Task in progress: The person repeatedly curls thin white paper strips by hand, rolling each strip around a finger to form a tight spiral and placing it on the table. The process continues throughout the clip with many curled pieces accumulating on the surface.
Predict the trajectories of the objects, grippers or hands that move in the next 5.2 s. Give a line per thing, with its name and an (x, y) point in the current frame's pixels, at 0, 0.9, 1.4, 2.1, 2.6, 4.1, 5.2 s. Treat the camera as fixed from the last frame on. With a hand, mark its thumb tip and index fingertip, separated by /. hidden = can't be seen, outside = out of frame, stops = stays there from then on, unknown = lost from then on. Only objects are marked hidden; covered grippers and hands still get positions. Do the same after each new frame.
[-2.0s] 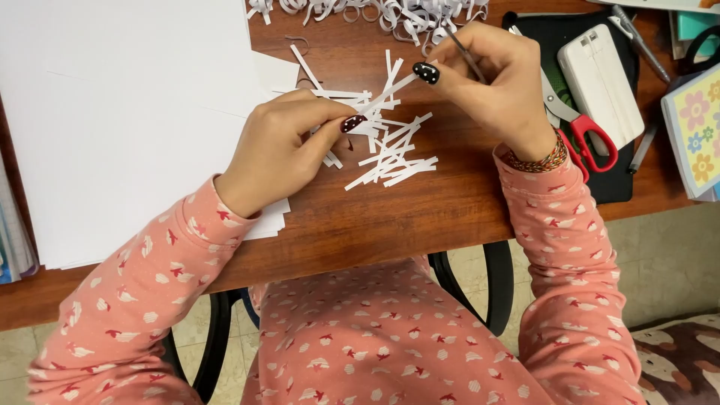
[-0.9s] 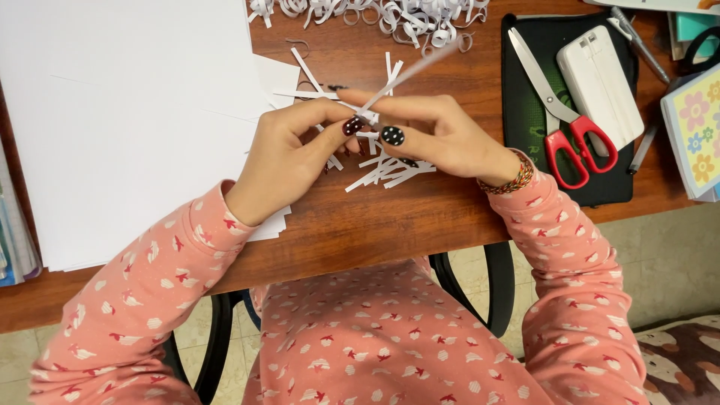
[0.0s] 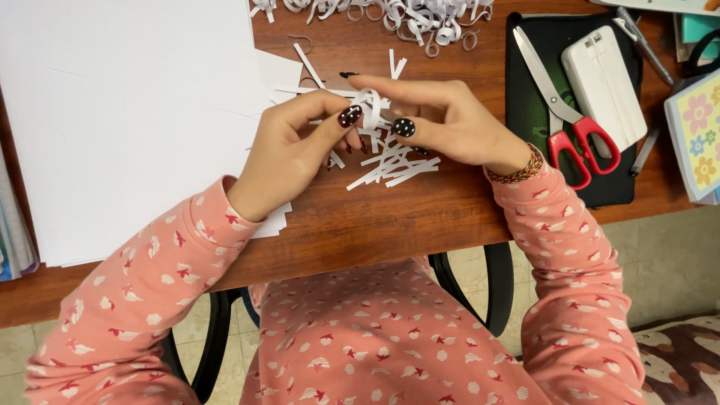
thin metal blade tool: (386, 115) (381, 114) (443, 14) (426, 70) (416, 101) (429, 70) (434, 58)
white paper strip: (369, 105) (368, 109) (377, 125) (390, 138) (384, 126) hidden hidden
left hand: (353, 114)/(359, 131) (352, 117)/(362, 132) (361, 135)/(371, 148) (363, 148)/(377, 166) (366, 141)/(375, 157) (333, 99)/(322, 110) (337, 106)/(328, 117)
right hand: (387, 125)/(358, 80) (384, 124)/(356, 86) (456, 29)/outside (462, 16)/(461, 62) (395, 118)/(392, 111) (404, 80)/(408, 84) (404, 75)/(416, 81)

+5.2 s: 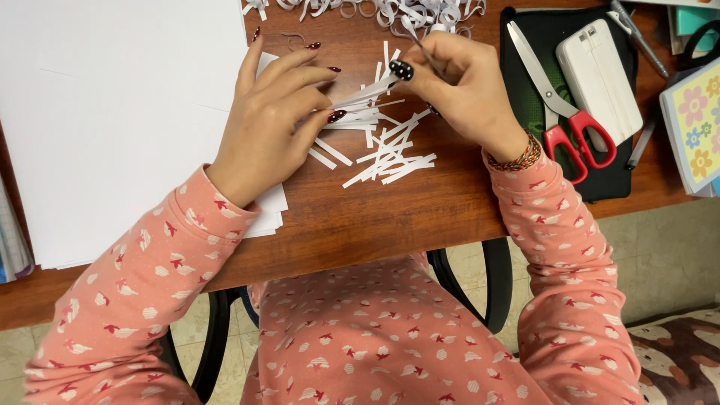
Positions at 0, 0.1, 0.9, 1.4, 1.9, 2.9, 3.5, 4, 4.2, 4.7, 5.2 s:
thin metal blade tool: (428, 54) (438, 52) (463, 40) (460, 56) (444, 51) (413, 42) (366, 116) (433, 38) (367, 116) (354, 117) (408, 59)
white paper strip: (367, 92) (373, 85) (395, 86) (392, 88) (359, 49) (383, 101) (366, 125) (362, 97) (360, 79) (371, 113) (354, 103)
bunch of long paper strips: (343, 116) (343, 117) (360, 112) stops
left hand: (331, 103)/(323, 115) (331, 105)/(322, 114) (339, 123)/(349, 129) (345, 131)/(352, 129) (333, 100)/(352, 121) (347, 141)/(356, 164) (349, 124)/(360, 135) (342, 118)/(356, 132) (341, 111)/(351, 116) (343, 126)/(351, 141) (342, 115)/(352, 131)
right hand: (398, 72)/(410, 77) (413, 50)/(426, 73) (443, 38)/(452, 58) (445, 42)/(460, 61) (459, 67)/(402, 25) (417, 52)/(407, 12) (379, 128)/(349, 98) (438, 46)/(409, 5) (383, 124)/(360, 87) (368, 131)/(344, 108) (414, 85)/(385, 23)

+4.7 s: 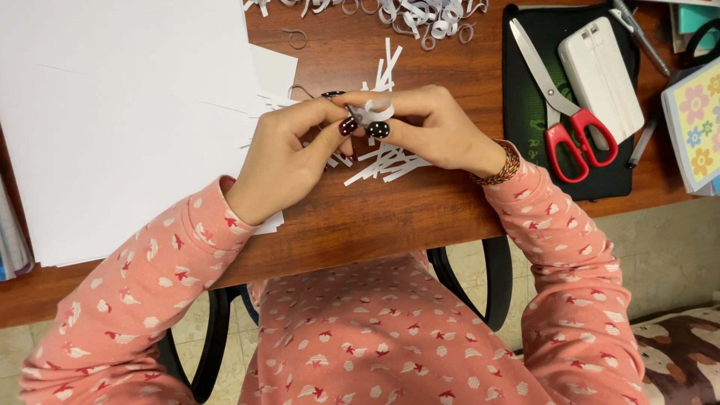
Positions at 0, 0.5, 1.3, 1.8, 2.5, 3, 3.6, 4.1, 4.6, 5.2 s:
thin metal blade tool: (357, 115) (410, 57) (408, 99) (411, 88) (414, 75) (525, 14) (440, 57) (363, 114) (410, 69) (387, 72)
white paper strip: (374, 111) (357, 101) (375, 125) hidden hidden hidden hidden hidden hidden hidden
white paper strip: hidden hidden hidden hidden (361, 104) (396, 25) (376, 77) (380, 118) (365, 95) (375, 85)
bunch of long paper strips: (362, 110) (362, 110) (362, 110) (337, 114) (336, 112) (336, 119) (354, 121) hidden hidden hidden
left hand: (345, 124)/(353, 139) (344, 113)/(354, 129) (357, 138)/(363, 154) (335, 124)/(328, 94) (326, 109)/(314, 108) (341, 125)/(325, 89) (332, 108)/(346, 110) (342, 118)/(349, 129) (343, 112)/(347, 120) (346, 125)/(351, 136)
right hand: (371, 129)/(346, 106) (416, 83)/(388, 20) (384, 119)/(372, 105) outside/(491, 8) (402, 89)/(397, 76) (458, 26)/(468, 40) (440, 82)/(394, 49) (369, 126)/(344, 95) (412, 86)/(395, 35) (393, 86)/(380, 45)

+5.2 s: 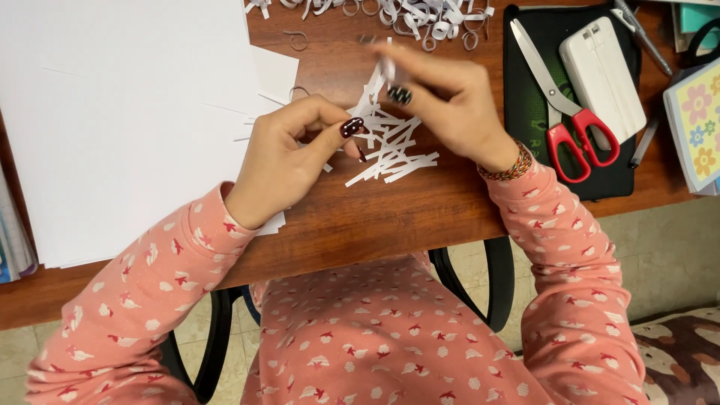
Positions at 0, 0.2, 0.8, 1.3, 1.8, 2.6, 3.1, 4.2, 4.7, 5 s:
thin metal blade tool: (388, 73) (453, 24) (380, 102) (367, 117) (390, 70) (366, 123) (407, 34) (417, 35) (417, 46) (417, 54)
white paper strip: (376, 85) (370, 102) (390, 96) (393, 117) (386, 76) (364, 104) (376, 68) (385, 72) hidden hidden
left hand: (348, 126)/(352, 137) (342, 122)/(353, 124) (341, 114)/(354, 122) (343, 117)/(356, 125) (347, 133)/(358, 149) (336, 115)/(354, 129) (344, 124)/(355, 143) (352, 130)/(358, 150) (342, 32)/(337, 45) unknown
right hand: (394, 87)/(381, 46) (453, 36)/outside (384, 119)/(358, 88) (378, 133)/(349, 102) (392, 86)/(381, 43) (371, 135)/(342, 91) (412, 52)/(398, 10) (415, 47)/(409, 9) (475, 3)/(490, 51) (481, 1)/(487, 53)

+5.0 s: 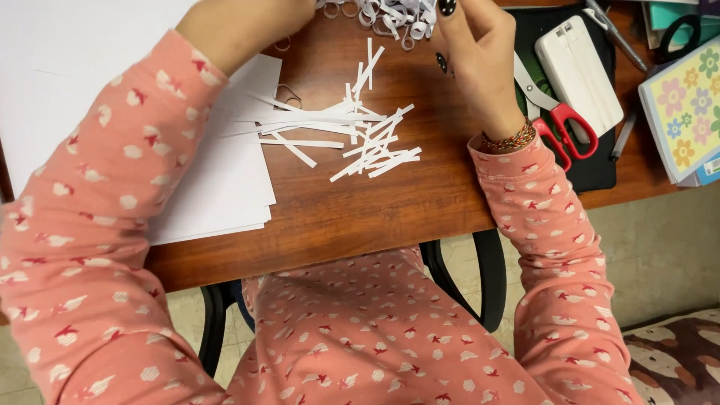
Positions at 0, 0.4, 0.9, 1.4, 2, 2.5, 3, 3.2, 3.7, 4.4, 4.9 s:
thin metal blade tool: (392, 51) (393, 59) (394, 109) (395, 100) (431, 67) (497, 36) (460, 64) (443, 54) (384, 94) (468, 1) (383, 80)
white paper strip: hidden hidden hidden hidden (382, 95) (399, 70) (395, 96) (384, 41) (411, 77) (377, 98) (377, 78)
bunch of long paper strips: (315, 119) (315, 119) (321, 105) (349, 100) (353, 88) (332, 101) stops
right hand: outside/(456, 47) (396, 77)/(389, 41) (389, 118)/(375, 78) (396, 110)/(375, 69) (401, 77)/(412, 88) (448, 41)/(458, 60) (429, 66)/(428, 66) (453, 58)/(399, 35) (391, 103)/(359, 75) (466, 24)/outside (388, 92)/(375, 54)

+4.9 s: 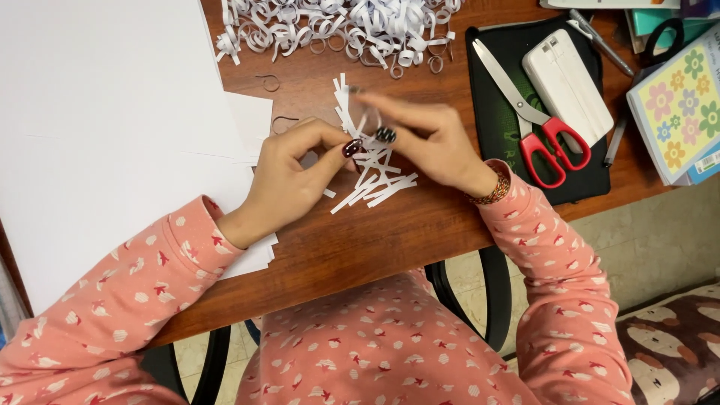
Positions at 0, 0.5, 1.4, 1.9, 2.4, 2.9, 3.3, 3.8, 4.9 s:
thin metal blade tool: (375, 119) (376, 144) (362, 132) (436, 51) (445, 58) (407, 85) (387, 126) (453, 90) (375, 127)
white paper strip: (369, 119) (358, 138) (358, 130) (345, 83) hidden hidden hidden hidden hidden
white paper strip: hidden hidden hidden hidden hidden hidden hidden (387, 121) (411, 92)
left hand: (345, 148)/(353, 155) (340, 138)/(352, 141) (340, 141)/(350, 146) (322, 93)/(336, 91) (313, 65)/(308, 59) (341, 134)/(334, 140) (357, 124)/(352, 127) (360, 143)/(366, 147) (355, 131)/(363, 135)
right hand: (381, 131)/(365, 94) (384, 139)/(357, 89) (369, 138)/(352, 103) (443, 64)/(420, 21) (442, 75)/(418, 73) (404, 101)/(379, 72) (365, 149)/(376, 146) (399, 106)/(409, 110) (385, 139)/(360, 110)

